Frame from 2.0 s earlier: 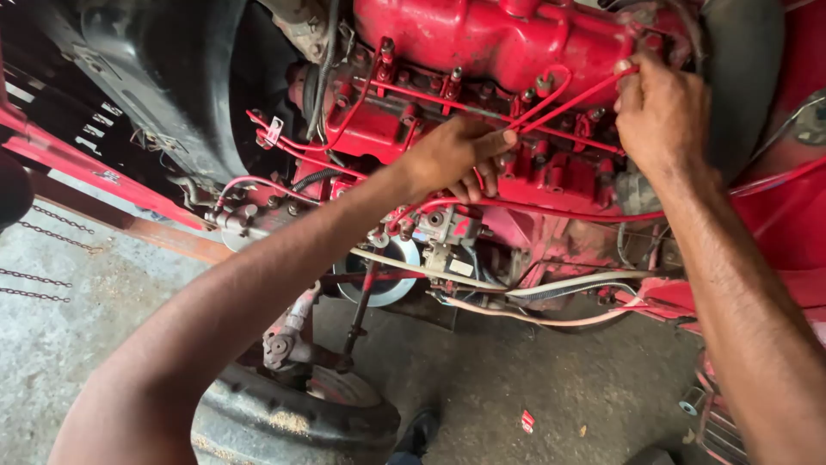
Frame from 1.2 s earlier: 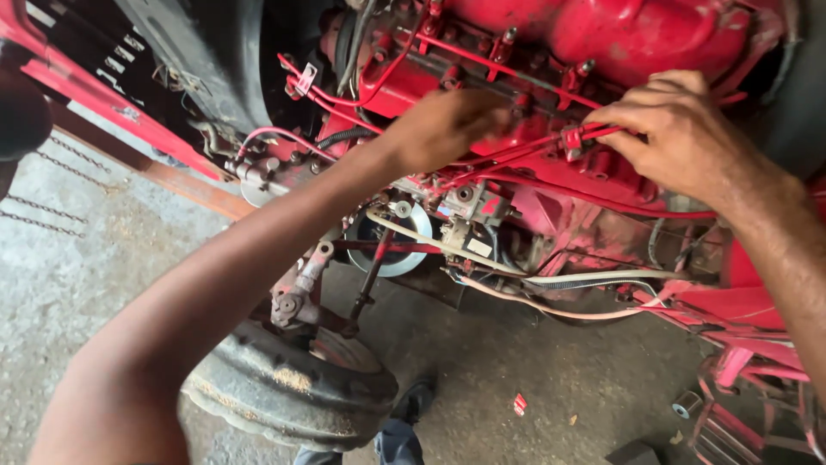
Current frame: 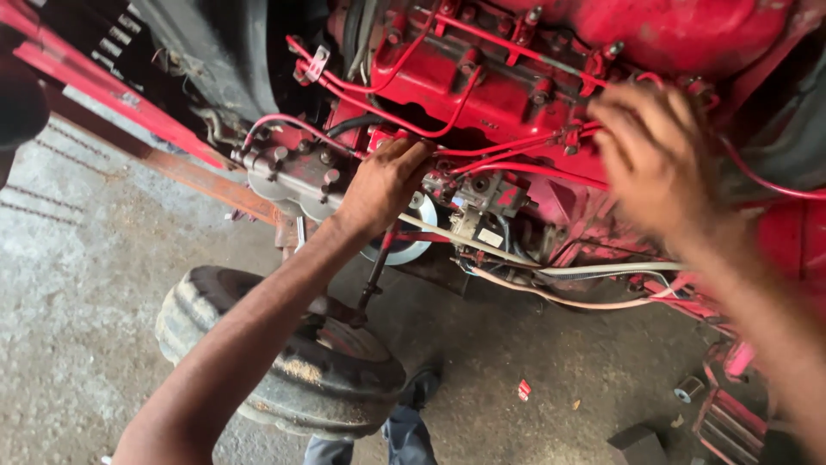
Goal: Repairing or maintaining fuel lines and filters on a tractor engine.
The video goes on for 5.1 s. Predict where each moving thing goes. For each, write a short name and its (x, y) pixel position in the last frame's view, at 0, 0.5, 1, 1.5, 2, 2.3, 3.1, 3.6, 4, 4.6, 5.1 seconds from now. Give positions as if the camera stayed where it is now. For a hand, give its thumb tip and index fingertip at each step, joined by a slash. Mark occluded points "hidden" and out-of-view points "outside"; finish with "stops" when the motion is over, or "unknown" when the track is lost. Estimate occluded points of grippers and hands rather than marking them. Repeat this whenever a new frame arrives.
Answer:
pair of red metal fuel injector lines clamped together: (570, 134) (575, 135) (587, 133) (571, 126) (570, 117) (567, 116) (561, 111) (566, 113) (563, 127) (568, 152) (571, 151)
left hand: (430, 166)/(431, 151) (435, 168)/(437, 148) (434, 170)/(440, 146) (426, 174)/(434, 148) (427, 173)/(421, 147) (418, 172)/(427, 148) (420, 179)/(427, 148) (425, 172)/(413, 158) (424, 176)/(420, 150) (427, 175)/(428, 150) (424, 176)/(432, 151)
right hand: (605, 131)/(597, 106) (471, 160)/(472, 166) (466, 174)/(471, 170) (461, 174)/(467, 175) (460, 168)/(466, 170) (458, 169)/(465, 169) (460, 167)/(466, 169) (459, 166)/(465, 169) (463, 168)/(469, 170) (460, 173)/(462, 176) (456, 178)/(462, 174)

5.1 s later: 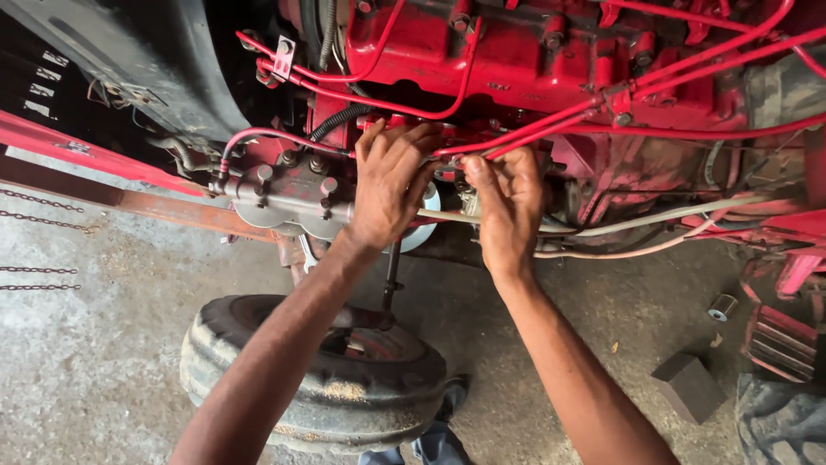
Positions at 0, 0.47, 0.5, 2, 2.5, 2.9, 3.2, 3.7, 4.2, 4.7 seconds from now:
pair of red metal fuel injector lines clamped together: (616, 98) (615, 129) (615, 129) (524, 82) (512, 97) (517, 93) (511, 106) (526, 107) (554, 85) (519, 107)
left hand: (434, 166)/(440, 134) (438, 165)/(432, 132) (438, 163)/(436, 129) (442, 170)/(444, 135) (465, 169)/(449, 136) (464, 171)/(448, 149) (453, 167)/(445, 147) (444, 164)/(440, 147) (456, 172)/(445, 153) (455, 168)/(446, 159)
right hand: (476, 161)/(482, 155) (479, 160)/(484, 161) (479, 160)/(484, 162) (481, 133)/(485, 133) (476, 136)/(485, 139) (475, 135)/(480, 139) (478, 143)/(488, 149) (469, 181)/(466, 164) (474, 175)/(479, 156) (567, 97)/(507, 96)

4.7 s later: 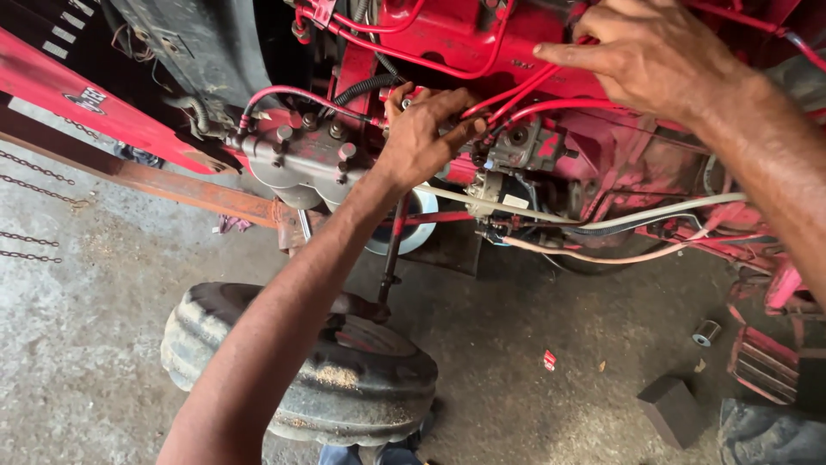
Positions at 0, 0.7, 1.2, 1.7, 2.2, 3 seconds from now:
left hand: (484, 125)/(474, 120) (490, 140)/(480, 102) (488, 143)/(483, 108) (500, 145)/(480, 99) (493, 138)/(475, 105) (493, 136)/(471, 106)
right hand: (598, 59)/(542, 56) (598, 69)/(553, 59) (596, 63)/(553, 59) (592, 60)/(544, 48) (588, 68)/(551, 60) (577, 74)/(547, 57)

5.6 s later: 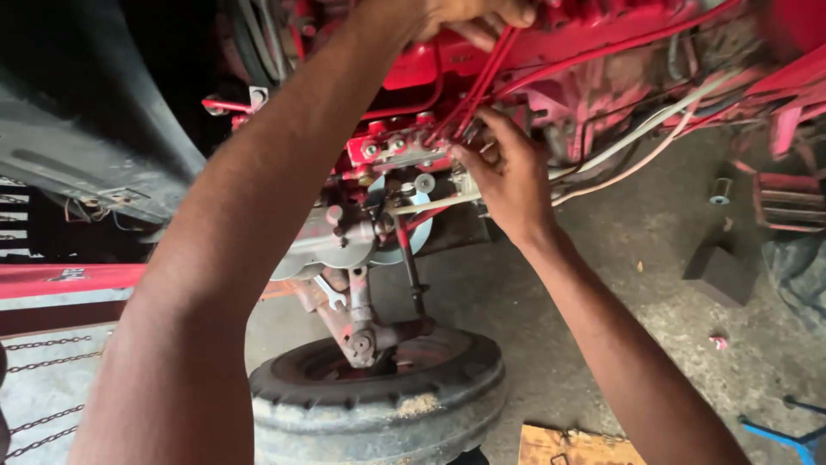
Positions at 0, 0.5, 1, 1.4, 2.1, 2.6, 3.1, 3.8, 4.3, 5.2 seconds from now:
pair of red metal fuel injector lines clamped together: (503, 45) (506, 50) (515, 52) (519, 49) (511, 54) (515, 55) (517, 51) (513, 50) (540, 20) (535, 26)
right hand: (460, 148)/(473, 105) (461, 144)/(466, 120) (451, 147)/(459, 126) (449, 147)/(456, 121) (456, 144)/(458, 117) (451, 142)/(473, 134) (454, 143)/(461, 120) (452, 143)/(473, 133) (455, 142)/(465, 121) (454, 142)/(463, 112)

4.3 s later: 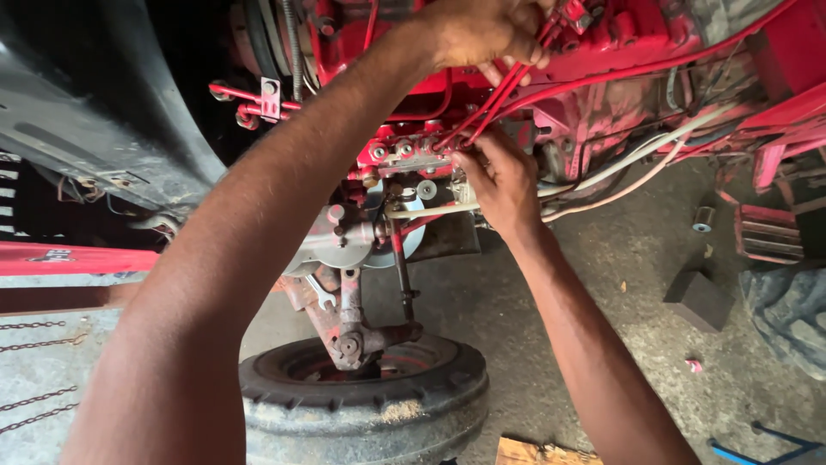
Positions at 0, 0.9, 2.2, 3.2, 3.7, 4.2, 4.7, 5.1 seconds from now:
pair of red metal fuel injector lines clamped together: (542, 41) (537, 46) (536, 45) (542, 43) (522, 71) (523, 74) (509, 86) (513, 80)
left hand: (544, 63)/(549, 35) (523, 78)/(534, 48) (525, 74)/(539, 52) (519, 72)/(540, 48) (402, 209)/(407, 172) (437, 169)/(423, 151) (392, 168)/(403, 144) (395, 163)/(404, 140)
right hand: (452, 152)/(463, 133) (451, 151)/(462, 123) (447, 149)/(468, 135) (478, 125)/(475, 118) (480, 117)/(476, 125) (447, 171)/(445, 140) (428, 175)/(426, 147) (433, 171)/(447, 141)

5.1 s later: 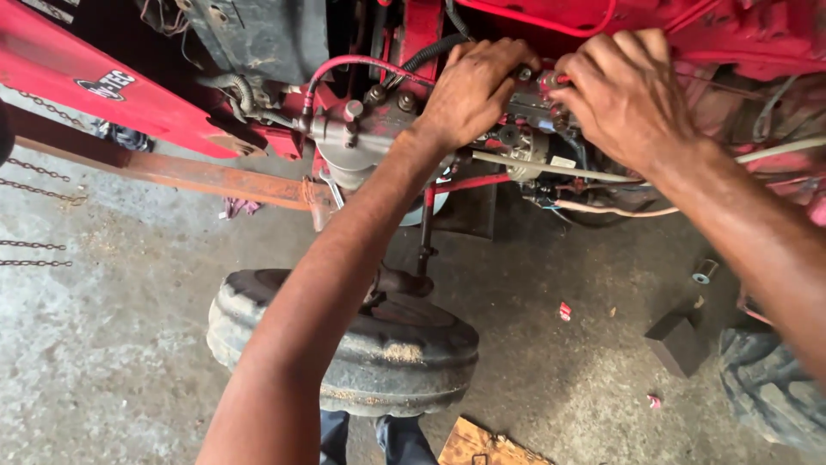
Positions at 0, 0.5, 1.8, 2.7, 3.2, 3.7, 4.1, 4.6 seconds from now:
pair of red metal fuel injector lines clamped together: (681, 21) (700, 7) (657, 50) (644, 65) stops
left hand: (512, 85)/(531, 62) (514, 90)/(533, 61) (556, 103)/(556, 75) (563, 108)/(559, 78) (569, 104)/(572, 72) (563, 100)/(558, 70) (544, 103)/(564, 70) (556, 108)/(565, 64)
right hand: (549, 103)/(578, 74) (546, 92)/(569, 72) (695, 60)/(637, 39) (649, 77)/(650, 54) (648, 74)/(654, 51) (646, 65)/(653, 47) (643, 67)/(653, 47) (639, 66)/(653, 47)

